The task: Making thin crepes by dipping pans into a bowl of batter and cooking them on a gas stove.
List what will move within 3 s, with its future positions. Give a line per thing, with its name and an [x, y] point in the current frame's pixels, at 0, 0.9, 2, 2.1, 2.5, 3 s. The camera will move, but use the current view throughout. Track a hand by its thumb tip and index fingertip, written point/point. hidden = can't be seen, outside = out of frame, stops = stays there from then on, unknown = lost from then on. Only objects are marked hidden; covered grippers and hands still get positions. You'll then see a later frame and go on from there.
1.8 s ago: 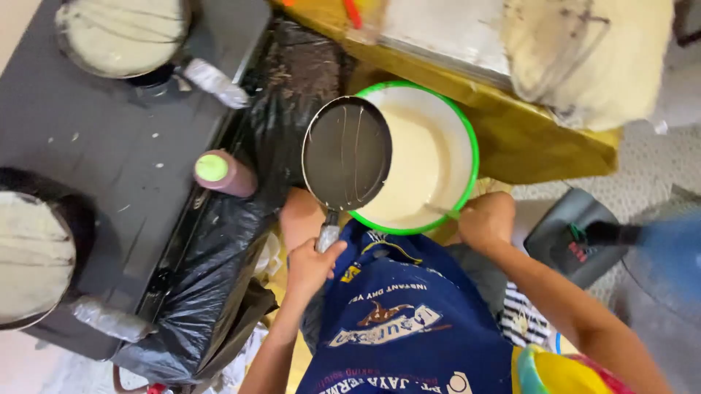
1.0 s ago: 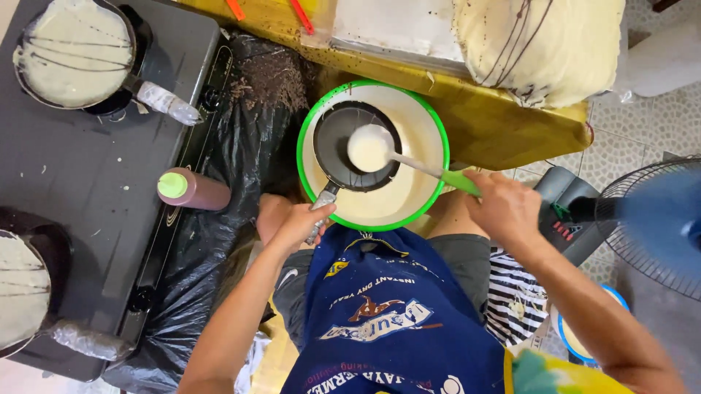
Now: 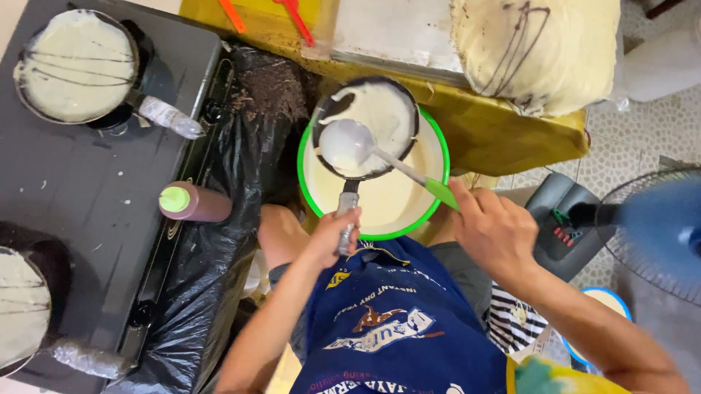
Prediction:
black frying pan with wrapped handle: [366, 128] [405, 159] [364, 169] [352, 169] [329, 175] [268, 142]
black frying pan with wrapped handle: [11, 310] [11, 310] [11, 310] [11, 310] [11, 310] outside
ladle with green handle: [403, 167] [438, 150] [408, 212] [407, 211] [418, 227] [418, 227]
left hand: [357, 208]/[354, 224] [367, 244]/[357, 250] [303, 225]/[305, 230] [303, 222]/[305, 226] [311, 244]/[303, 240] [217, 240]/[224, 246]
right hand: [465, 200]/[453, 181] [482, 197]/[483, 172] [436, 227]/[429, 217] [431, 228]/[423, 213] [316, 250]/[318, 239] [3, 340]/[17, 347]

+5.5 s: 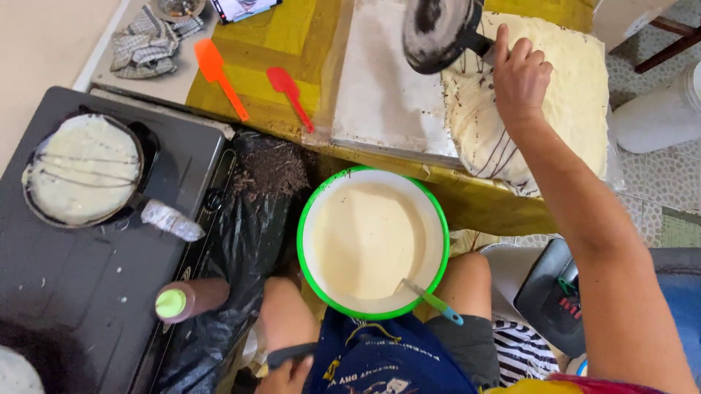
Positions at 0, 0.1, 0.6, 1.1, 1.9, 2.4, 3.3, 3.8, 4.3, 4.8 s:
black frying pan with wrapped handle: [440, 27] [413, 9] [137, 261] [168, 306] [371, 242] [69, 293] [328, 207] [355, 220] [336, 212] [351, 192]
ladle with green handle: [422, 294] [422, 294] [422, 294] [422, 294] [422, 294] [426, 266] [431, 230] [444, 247] [420, 225] [423, 250]
chocolate sauce squeeze bottle with green cap: [192, 299] [192, 299] [222, 274] [253, 250] [438, 279] [258, 237] [213, 259] stops
left hand: [307, 367]/[296, 371] [317, 338]/[314, 337] [269, 341]/[257, 327] outside [364, 328]/[362, 344] [223, 365]/[225, 376] [322, 301]/[302, 320] [336, 289]/[326, 295] [325, 277]/[325, 298] [361, 279]/[366, 291]
right hand: [523, 64]/[507, 24] [494, 75]/[493, 39] [261, 338]/[259, 306] [252, 255]/[256, 218] [440, 300]/[442, 248] [256, 265]/[257, 216] [462, 240]/[463, 242] [486, 274]/[490, 254] [470, 255]/[461, 236] [486, 280]/[472, 263]

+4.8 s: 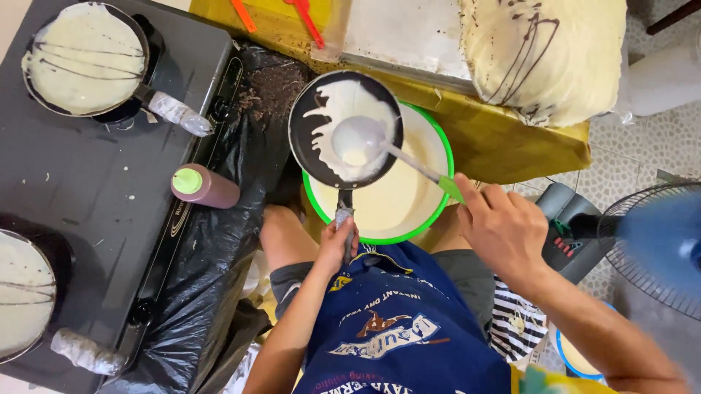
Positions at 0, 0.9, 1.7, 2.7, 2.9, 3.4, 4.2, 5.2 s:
black frying pan with wrapped handle: [345, 129] [394, 166] [364, 164] [346, 147] [336, 161] [143, 45] [87, 54] [87, 54]
black frying pan with wrapped handle: [85, 59] [85, 59] [85, 59] [85, 59] [85, 59] outside outside outside
ladle with green handle: [414, 164] [444, 169] [453, 175] [423, 213] stops
left hand: [350, 216]/[354, 230] [353, 239]/[345, 255] [329, 238]/[309, 250] [310, 220]/[301, 226] [330, 227]/[319, 235] [213, 135]/[227, 138] [124, 123]/[175, 113] [337, 185]/[318, 158]
right hand: [473, 195]/[461, 177] [477, 213]/[483, 192] [483, 215]/[487, 196] [429, 148]/[430, 136] [261, 106]/[258, 90] [207, 12]/[184, 32] [522, 56]/[528, 43] [376, 94]/[381, 96]

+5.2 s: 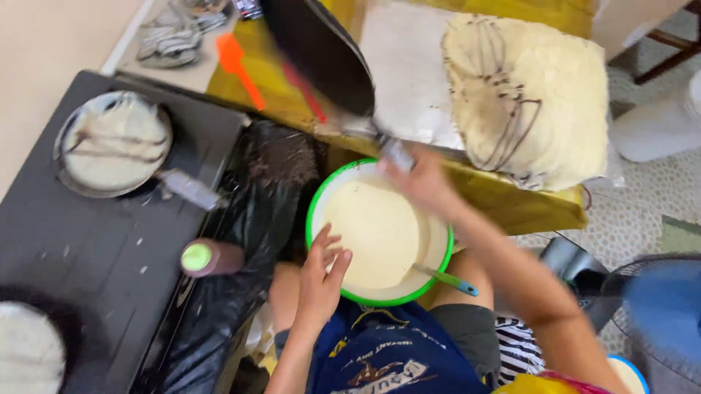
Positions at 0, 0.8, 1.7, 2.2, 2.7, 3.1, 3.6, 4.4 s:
black frying pan with wrapped handle: [318, 53] [167, 297] [385, 233] [41, 367] [330, 219] [364, 213] [381, 214] [371, 193]
ladle with green handle: [436, 275] [436, 275] [436, 275] [436, 275] [446, 252] [472, 239] [446, 249] [443, 245]
chocolate sauce squeeze bottle with green cap: [212, 258] [243, 240] [463, 279] [216, 257] [227, 259] stops
left hand: [348, 256]/[331, 227] [242, 385]/[248, 382] [375, 316]/[369, 332] outside [330, 313]/[319, 331] [342, 285]/[320, 298] [352, 272]/[346, 287] [372, 275]/[376, 289]
right hand: [385, 168]/[390, 166] [246, 238]/[251, 204] [444, 277]/[460, 240] [228, 278]/[230, 230] [466, 254]/[467, 255] [504, 244]/[499, 243] [495, 269]/[489, 250] [510, 267]/[493, 254]

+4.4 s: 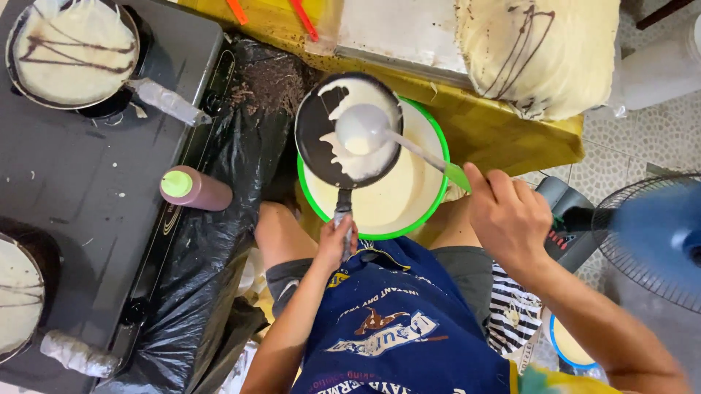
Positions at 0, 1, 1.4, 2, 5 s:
black frying pan with wrapped handle: [11, 298] [11, 298] [11, 298] [11, 298] outside
black frying pan with wrapped handle: [348, 130] [404, 161] [369, 159] [355, 155] hidden
ladle with green handle: [421, 152] [454, 166] [456, 157] [416, 210] [423, 231]
left hand: [349, 214]/[353, 228] [364, 233]/[355, 248] [338, 231]/[325, 243] [304, 212]/[305, 220] [210, 283]/[202, 298]
right hand: [487, 179]/[470, 167] [498, 212]/[496, 190] [490, 197]/[495, 180] [434, 225]/[431, 216] [529, 36]/[538, 7]

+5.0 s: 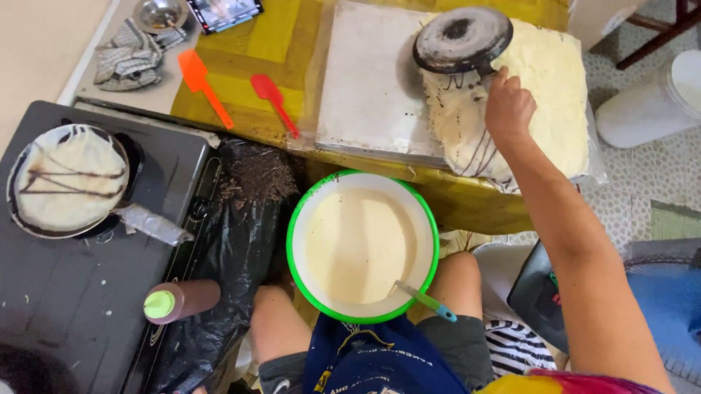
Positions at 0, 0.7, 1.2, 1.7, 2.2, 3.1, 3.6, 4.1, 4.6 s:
black frying pan with wrapped handle: [462, 41] [288, 78] [60, 378] [282, 287] [361, 267] [134, 336] [336, 257] [350, 242] [318, 239]
ladle with green handle: [418, 295] [418, 295] [418, 295] [418, 295] [418, 295] [430, 264] [433, 253] [438, 258] [404, 241]
chocolate sauce squeeze bottle with green cap: [182, 300] [182, 300] [178, 308] [362, 311] [419, 266] [276, 297] [202, 314] stops
left hand: [223, 359]/[217, 375] [316, 314]/[293, 289] outside [317, 371]/[314, 387] [365, 350]/[359, 359] outside [326, 328]/[313, 339] [328, 298]/[318, 312] [306, 295]/[309, 315]
right hand: [503, 92]/[507, 65] [372, 175]/[385, 180] [216, 314]/[214, 254] [357, 311]/[354, 263] [412, 272]/[425, 241] [266, 295]/[268, 243] [460, 254]/[459, 255] [491, 281]/[486, 260] [459, 263]/[443, 244]

